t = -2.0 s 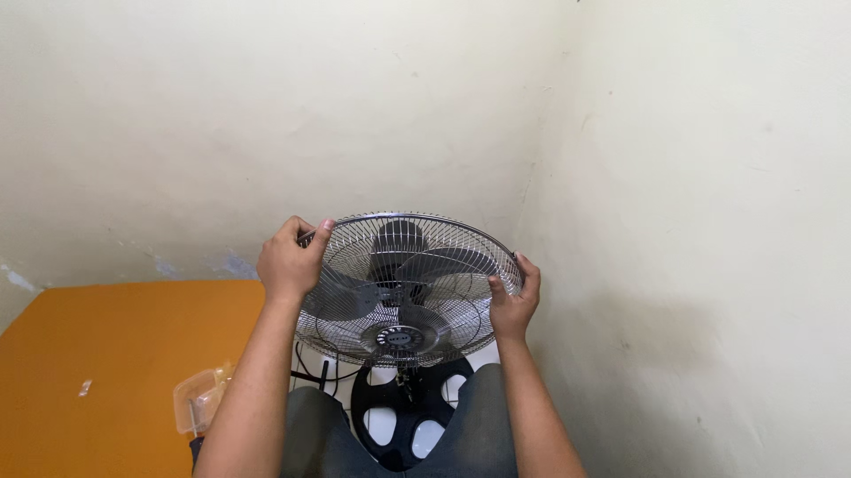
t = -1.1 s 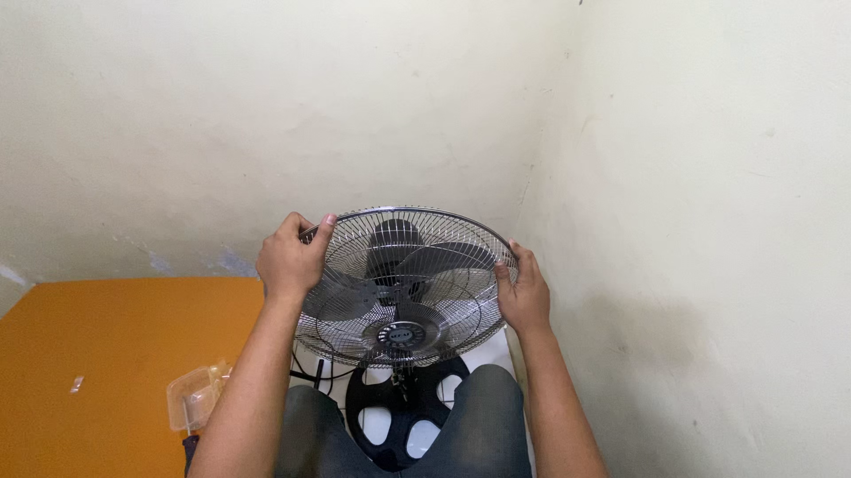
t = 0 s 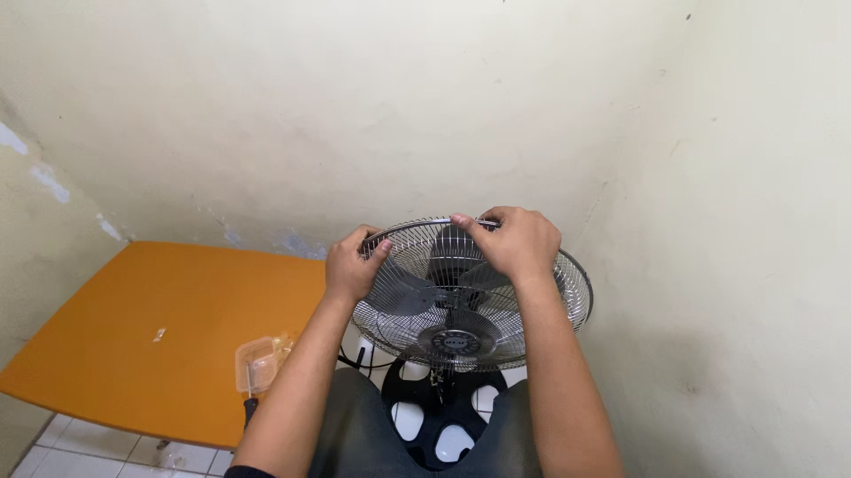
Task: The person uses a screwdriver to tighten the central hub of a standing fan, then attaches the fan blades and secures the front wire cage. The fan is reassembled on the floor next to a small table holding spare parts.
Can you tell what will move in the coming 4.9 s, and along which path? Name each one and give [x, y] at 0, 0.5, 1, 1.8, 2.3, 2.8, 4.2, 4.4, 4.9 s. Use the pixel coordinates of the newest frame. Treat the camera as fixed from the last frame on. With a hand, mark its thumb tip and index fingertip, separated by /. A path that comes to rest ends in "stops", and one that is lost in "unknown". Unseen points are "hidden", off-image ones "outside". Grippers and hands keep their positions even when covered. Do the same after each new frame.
left hand: [393, 241]/[383, 238] [395, 241]/[381, 242] [395, 238]/[382, 244] [399, 239]/[386, 243] [398, 237]/[385, 241] [391, 237]/[383, 239] [480, 265]/[430, 222] stops
right hand: [450, 221]/[487, 227] [455, 224]/[490, 233] [467, 233]/[487, 223] [504, 231]/[532, 243] [524, 231]/[524, 236] [531, 230]/[535, 238] [547, 293]/[605, 277] [547, 288]/[586, 275] [529, 272]/[595, 266]

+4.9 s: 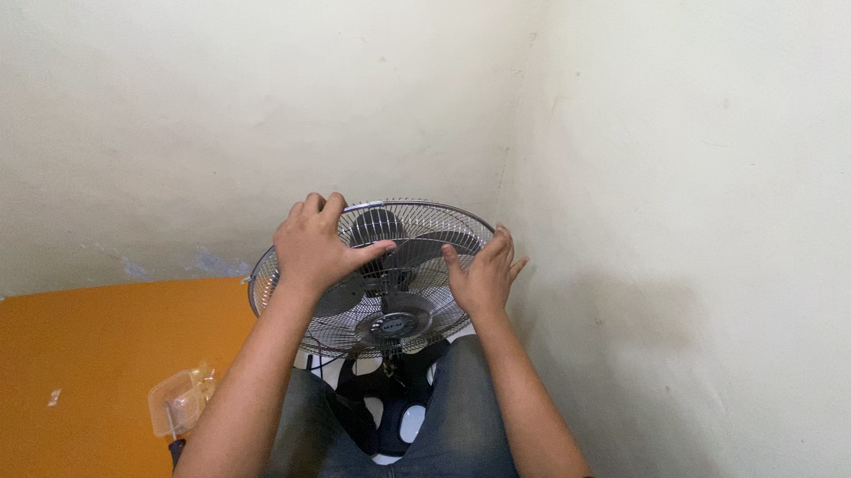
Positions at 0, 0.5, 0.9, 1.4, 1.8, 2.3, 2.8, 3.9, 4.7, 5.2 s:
left hand: [393, 249]/[338, 219] [376, 258]/[346, 206] [352, 276]/[300, 233] [335, 279]/[284, 258] [331, 257]/[290, 246] [359, 244]/[312, 228] [357, 246]/[314, 230] [336, 219]/[315, 231] stops
right hand: [444, 246]/[503, 229] [368, 199]/[397, 205] [359, 209]/[396, 208] [353, 218]/[395, 215] [352, 216]/[395, 212] [359, 231]/[391, 210] [365, 231]/[410, 206] [439, 210]/[455, 205] [449, 251]/[506, 235] [452, 246]/[505, 236]

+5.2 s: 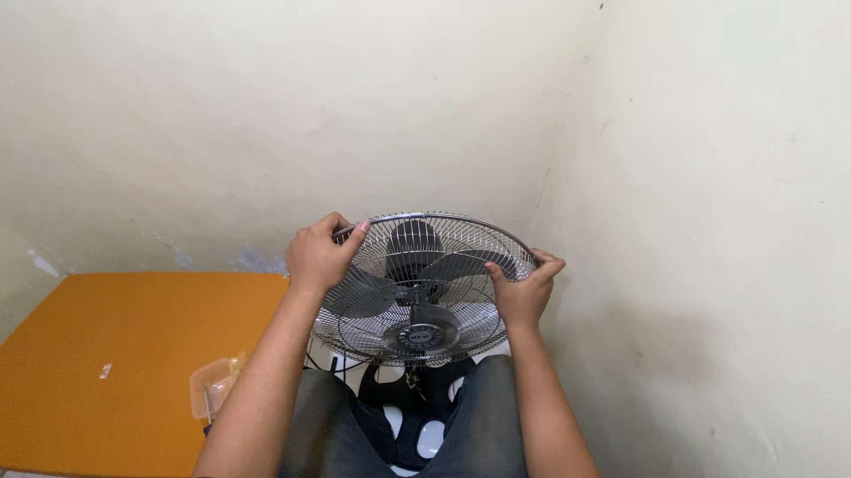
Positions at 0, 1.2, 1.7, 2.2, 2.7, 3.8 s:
left hand: [369, 225]/[349, 240] [352, 253]/[336, 237] [356, 257]/[330, 245] [362, 254]/[334, 249] [355, 274]/[321, 252] [338, 328]/[304, 292]
right hand: [484, 260]/[538, 255] [392, 224]/[434, 216] [400, 244]/[435, 215] [411, 249]/[449, 215] [422, 233]/[459, 226] [400, 235]/[445, 221]

